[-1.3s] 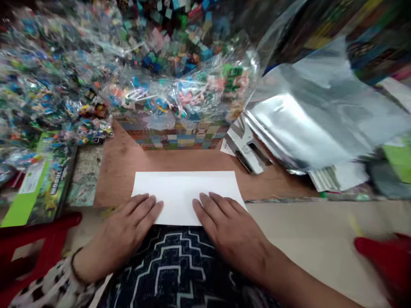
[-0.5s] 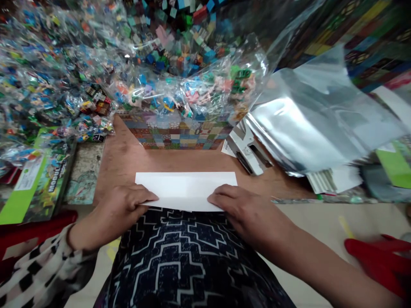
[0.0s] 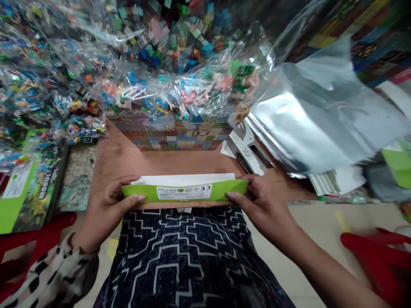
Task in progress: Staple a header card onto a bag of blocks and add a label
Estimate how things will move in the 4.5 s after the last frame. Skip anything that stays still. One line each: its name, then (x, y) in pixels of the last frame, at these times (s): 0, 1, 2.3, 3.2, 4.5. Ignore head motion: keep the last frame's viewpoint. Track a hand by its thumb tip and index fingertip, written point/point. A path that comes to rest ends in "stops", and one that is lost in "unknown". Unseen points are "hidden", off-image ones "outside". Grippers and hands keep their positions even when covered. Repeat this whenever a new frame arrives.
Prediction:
green Module World header card: (186, 189) (184, 188) (180, 186) (179, 184) (184, 199)
left hand: (145, 194)/(139, 180) (145, 208)/(166, 194) (148, 212)/(154, 189) (150, 210)/(149, 184) (129, 201)/(144, 192)
right hand: (226, 190)/(232, 184) (231, 190)/(234, 195) (218, 214)/(222, 181) (214, 208)/(218, 179) (248, 214)/(229, 206)

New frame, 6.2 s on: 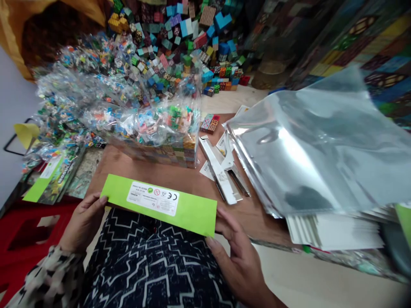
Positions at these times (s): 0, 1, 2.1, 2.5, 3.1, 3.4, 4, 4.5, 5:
green Module World header card: (159, 204) (157, 201) (64, 33) (104, 87) (117, 97) (116, 94) (122, 97) (125, 96) (128, 98)
clear bag of blocks: (149, 134) (149, 134) (149, 134) (149, 134) (149, 134) (149, 134) (146, 143) (148, 142) (151, 143)
left hand: (111, 196)/(107, 193) (111, 197)/(113, 189) outside (33, 80)/(55, 80) (71, 107)/(77, 85) (69, 105)/(57, 62) (86, 108)/(83, 94) (89, 107)/(82, 91) (95, 111)/(85, 95)
right hand: (209, 238)/(219, 206) (217, 237)/(205, 225) unknown

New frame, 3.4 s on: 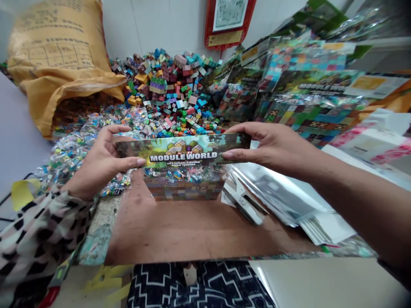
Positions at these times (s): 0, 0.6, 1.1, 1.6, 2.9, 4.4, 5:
green Module World header card: (184, 151) (184, 152) (185, 152) (186, 152) (189, 154) (173, 157) (181, 155)
left hand: (147, 160)/(133, 132) (150, 161)/(143, 150) (151, 159)/(142, 148) (153, 162)/(144, 151) (151, 162)/(145, 154) stops
right hand: (220, 154)/(220, 137) (218, 159)/(232, 116) (218, 156)/(224, 141) (218, 157)/(220, 145) (224, 151)/(229, 145) (181, 162)/(185, 159) (188, 163)/(188, 157)

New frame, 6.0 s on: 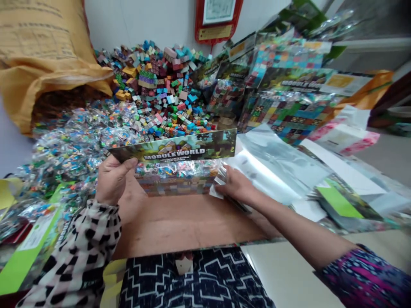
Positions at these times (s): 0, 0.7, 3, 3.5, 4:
green Module World header card: (176, 149) (165, 153) (180, 150) (172, 150) (178, 147)
clear bag of blocks: (177, 177) (167, 179) (165, 182) (174, 180) (177, 178)
white plier stapler: (232, 192) (216, 88) (132, 97) hidden hidden
left hand: (138, 159)/(133, 152) (138, 159)/(135, 153) (139, 161)/(136, 155) (136, 160)/(129, 145) (171, 154)/(164, 153)
right hand: (215, 186)/(216, 172) (225, 70)/(217, 53) (121, 106)/(125, 93) unknown

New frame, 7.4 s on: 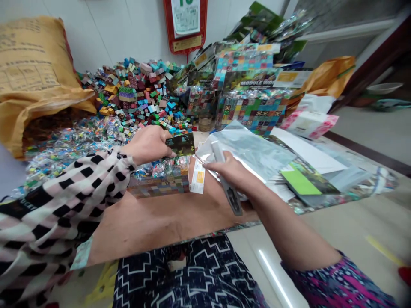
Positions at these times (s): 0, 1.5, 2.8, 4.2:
white plier stapler: (225, 177) (207, 192) (207, 192) (252, 161)
white and yellow label: (198, 177) hidden (185, 140) hidden
right hand: (204, 163)/(207, 157) (174, 162)/(177, 157) (179, 155)/(178, 145) (251, 139)/(234, 143)

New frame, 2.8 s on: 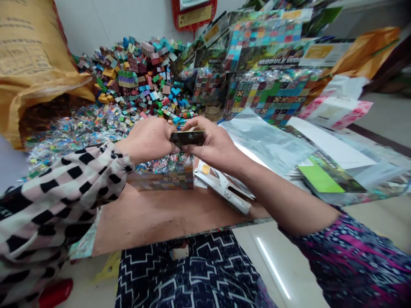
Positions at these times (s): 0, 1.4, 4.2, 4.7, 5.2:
green Module World header card: (179, 138) (175, 142) (172, 138) (154, 145) (148, 145)
clear bag of blocks: (162, 174) (160, 175) (156, 177) (153, 176) (155, 174)
white plier stapler: (223, 187) (280, 157) (160, 83) (238, 157) (208, 170)
left hand: (175, 149)/(167, 148) (168, 149)/(165, 148) (185, 157)/(177, 141) (137, 151)/(140, 134) (110, 157)/(104, 149)
right hand: (184, 148)/(183, 136) (276, 129)/(250, 134) (140, 90)/(162, 92) (228, 116)/(233, 120) (197, 174)/(211, 162)

